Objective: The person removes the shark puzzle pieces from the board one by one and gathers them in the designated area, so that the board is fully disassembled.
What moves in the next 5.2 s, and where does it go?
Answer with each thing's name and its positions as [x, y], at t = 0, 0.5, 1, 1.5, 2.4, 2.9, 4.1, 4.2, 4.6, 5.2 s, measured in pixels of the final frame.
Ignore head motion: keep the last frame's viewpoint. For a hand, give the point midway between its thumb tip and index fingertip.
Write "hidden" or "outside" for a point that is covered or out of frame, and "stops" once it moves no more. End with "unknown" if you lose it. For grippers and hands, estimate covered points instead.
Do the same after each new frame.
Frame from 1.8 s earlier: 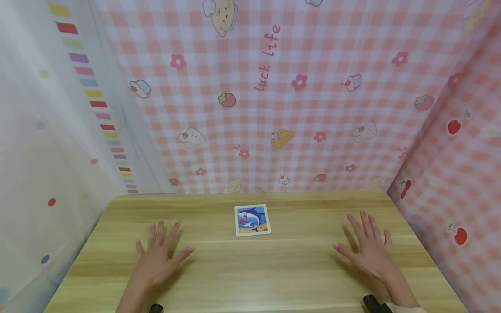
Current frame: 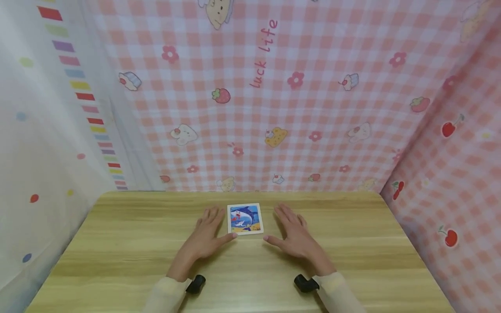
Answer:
square wooden shark puzzle board: [245, 219] [244, 219] [245, 219] [249, 225] [259, 243] [264, 251] stops
blue and white shark-snout puzzle piece: [236, 211] [235, 211] [235, 211] [239, 217] [249, 233] [253, 240] stops
dark blue shark-back puzzle piece: [244, 210] [244, 210] [245, 210] [248, 216] [258, 232] [263, 239] stops
light blue corner puzzle piece: [254, 210] [253, 210] [253, 210] [257, 215] [268, 232] [273, 239] stops
red and blue puzzle piece: [236, 219] [235, 219] [235, 219] [240, 225] [249, 243] [253, 250] stops
left hand: [230, 217] [234, 215] [235, 217] [239, 222] [248, 240] [252, 248] [249, 241] stops
right hand: [269, 218] [253, 217] [251, 217] [255, 223] [266, 241] [271, 249] [265, 246] stops

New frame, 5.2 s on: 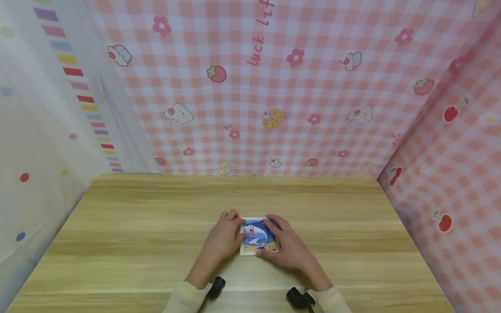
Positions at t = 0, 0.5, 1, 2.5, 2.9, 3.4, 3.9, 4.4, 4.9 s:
blue and white shark-snout puzzle piece: [249, 227] [249, 228] [249, 228] [225, 219] [200, 223] [185, 223] stops
left hand: [245, 224] [245, 224] [245, 222] [222, 214] [199, 216] [185, 215] [185, 217] [184, 216] [194, 211]

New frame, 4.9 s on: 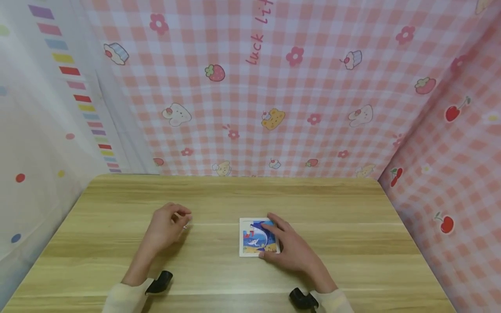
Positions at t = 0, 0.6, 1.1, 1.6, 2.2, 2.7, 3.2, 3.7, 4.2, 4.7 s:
left hand: [192, 212] [236, 217] [252, 224] stops

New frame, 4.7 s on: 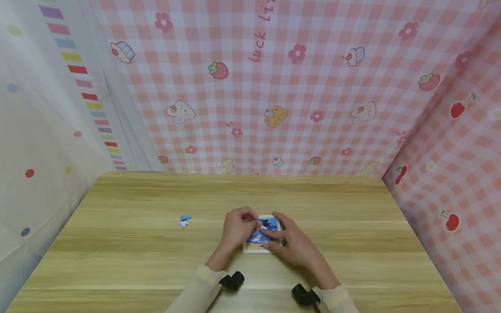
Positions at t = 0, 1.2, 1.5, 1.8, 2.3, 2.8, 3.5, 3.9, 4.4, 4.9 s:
dark blue shark-back puzzle piece: [261, 222] [248, 221] [231, 216] [215, 214] [204, 218] [202, 219] stops
left hand: [258, 218] [244, 218] [227, 214] [212, 211] [202, 213] [200, 215] [197, 211] [203, 204] [248, 215] [266, 215]

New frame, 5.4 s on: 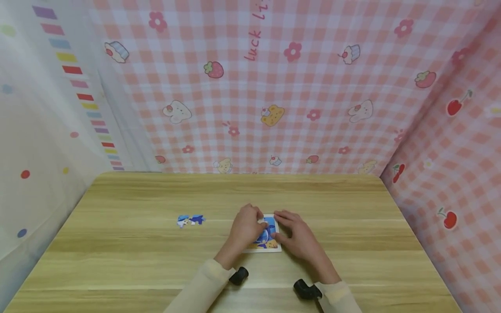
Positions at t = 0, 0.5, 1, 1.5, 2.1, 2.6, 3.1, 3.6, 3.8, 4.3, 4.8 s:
light blue corner puzzle piece: [270, 223] [270, 223] [270, 223] [252, 222] [222, 218] [213, 218] stops
left hand: [264, 219] [265, 222] [265, 218] [248, 215] [219, 214] [211, 214] [208, 215] [211, 215] [222, 217] [243, 228] [245, 230]
right hand: [272, 220] [272, 221] [272, 221] [271, 221] [271, 222] [271, 222] [271, 221] [270, 222] [267, 224] [259, 231] [259, 230]

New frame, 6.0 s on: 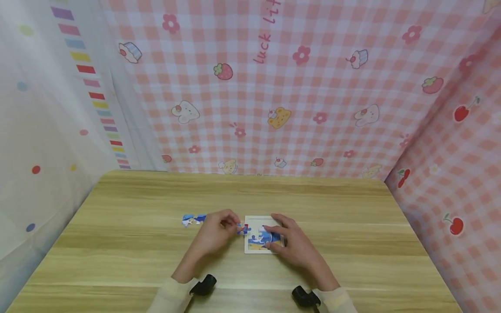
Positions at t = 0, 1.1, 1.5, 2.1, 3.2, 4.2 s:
red and blue puzzle piece: [243, 230] [189, 234] [183, 234] stops
left hand: [237, 224] [187, 226] [181, 226] [183, 227] [238, 223] [264, 228]

